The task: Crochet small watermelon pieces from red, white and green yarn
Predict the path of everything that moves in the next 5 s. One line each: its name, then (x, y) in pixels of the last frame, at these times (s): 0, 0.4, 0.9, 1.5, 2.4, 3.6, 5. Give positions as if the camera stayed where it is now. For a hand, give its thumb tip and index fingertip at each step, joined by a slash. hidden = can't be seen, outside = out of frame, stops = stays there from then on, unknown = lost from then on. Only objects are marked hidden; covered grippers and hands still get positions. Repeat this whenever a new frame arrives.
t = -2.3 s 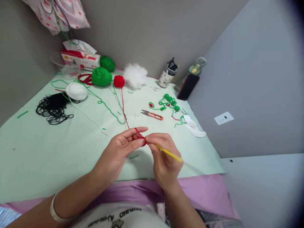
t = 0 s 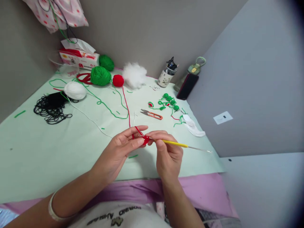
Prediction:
yellow-handled crochet hook: (173, 143) (176, 144) (174, 151) (175, 151) (169, 149) (171, 144) (166, 160)
left hand: (146, 136)/(148, 128) (145, 136)/(145, 129) (146, 137)/(150, 130) (144, 136)/(147, 128) (146, 137)/(143, 123) (147, 139)/(149, 128) (149, 139)/(147, 124)
right hand: (157, 139)/(151, 138) (160, 138)/(155, 139) (154, 142)/(148, 141) (156, 143)/(151, 139) (153, 141)/(146, 138) (158, 137)/(150, 137) (152, 143)/(146, 138)

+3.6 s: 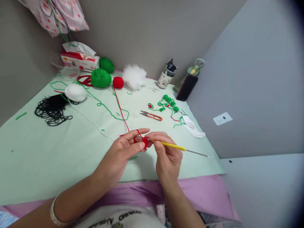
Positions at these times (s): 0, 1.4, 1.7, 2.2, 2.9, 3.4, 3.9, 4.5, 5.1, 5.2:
yellow-handled crochet hook: (171, 146) (166, 161) (173, 137) (179, 149) (177, 145) (175, 142) (172, 145) (173, 138) (160, 119) (154, 111)
small red crochet piece: (145, 142) (146, 144) (145, 146) (142, 139) (141, 138) (143, 141) (145, 143) (142, 140) (141, 120) (139, 118)
left hand: (147, 140)/(148, 129) (148, 141)/(146, 125) (145, 139)/(149, 128) (144, 137)/(147, 128) (143, 135)/(146, 129) (144, 137)/(147, 127) (147, 140)/(147, 128) (145, 137)/(146, 128) (145, 116)/(143, 116) (142, 113)/(139, 114)
right hand: (157, 139)/(150, 139) (152, 145)/(146, 140) (164, 137)/(156, 140) (159, 143)/(151, 139) (160, 140)/(154, 138) (161, 138)/(155, 138) (158, 139)/(152, 139) (160, 137)/(154, 137) (145, 117)/(140, 114) (142, 111)/(137, 112)

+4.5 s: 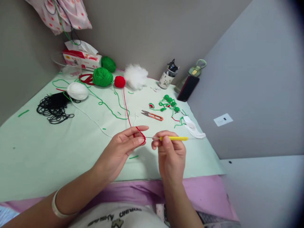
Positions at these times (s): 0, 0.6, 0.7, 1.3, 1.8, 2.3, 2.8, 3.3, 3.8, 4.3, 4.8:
yellow-handled crochet hook: (174, 138) (161, 119) (156, 111) (142, 112) (142, 112) (142, 112) (143, 113) (143, 115) (160, 119) (185, 144) (178, 141)
small red crochet piece: (143, 139) (143, 120) (141, 117) (132, 118) (131, 118) (131, 119) (131, 119) (132, 120) (140, 118) (147, 138) (140, 134)
left hand: (146, 137)/(147, 127) (147, 116)/(145, 115) (144, 113)/(140, 114) (136, 112)/(132, 117) (133, 112)/(131, 118) (133, 114)/(130, 121) (133, 113)/(130, 121) (134, 113)/(131, 120) (143, 112)/(142, 111) (147, 134)/(146, 124) (140, 130)/(140, 122)
right hand: (161, 136)/(156, 137) (147, 117)/(142, 114) (143, 111)/(139, 112) (132, 112)/(130, 114) (132, 112)/(130, 114) (133, 113)/(130, 112) (133, 114)/(130, 112) (135, 116)/(130, 115) (144, 117)/(141, 113) (164, 137)/(159, 134) (160, 135)/(151, 136)

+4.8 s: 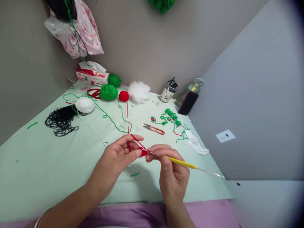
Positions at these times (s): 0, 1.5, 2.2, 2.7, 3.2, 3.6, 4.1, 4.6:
yellow-handled crochet hook: (181, 163) (176, 167) (173, 162) (174, 163) (157, 192) (180, 161) (173, 169) (173, 152)
small red crochet piece: (143, 153) (141, 154) (140, 155) (141, 154) (146, 156) (143, 156) (146, 160) (142, 160)
left hand: (144, 148)/(143, 140) (139, 153)/(146, 142) (140, 154)/(146, 143) (139, 154)/(144, 141) (148, 154)/(145, 138) (145, 153)/(146, 138) (149, 155)/(149, 137) (145, 156)/(153, 147)
right hand: (163, 155)/(155, 156) (154, 158)/(146, 161) (157, 156)/(149, 159) (157, 156)/(149, 159) (148, 164)/(142, 158) (166, 156)/(158, 157) (156, 161)/(151, 158) (166, 149)/(160, 155)

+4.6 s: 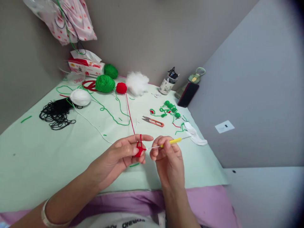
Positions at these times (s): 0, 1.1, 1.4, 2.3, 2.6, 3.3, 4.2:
yellow-handled crochet hook: (172, 142) (170, 149) (164, 153) (165, 130) (159, 131) (162, 126) (159, 126)
small red crochet piece: (140, 150) (150, 146) (145, 148) (147, 128) (141, 129) (147, 123) (144, 124)
left hand: (143, 146)/(152, 137) (150, 142)/(150, 131) (148, 140)/(148, 131) (145, 131)/(146, 117) (142, 126)/(141, 117) (140, 122)/(140, 120) (140, 124)/(137, 129)
right hand: (165, 139)/(159, 145) (151, 143)/(152, 143) (145, 148)/(148, 146) (146, 131)/(150, 128) (142, 130)/(145, 128) (147, 122)/(151, 122) (145, 123)/(147, 123)

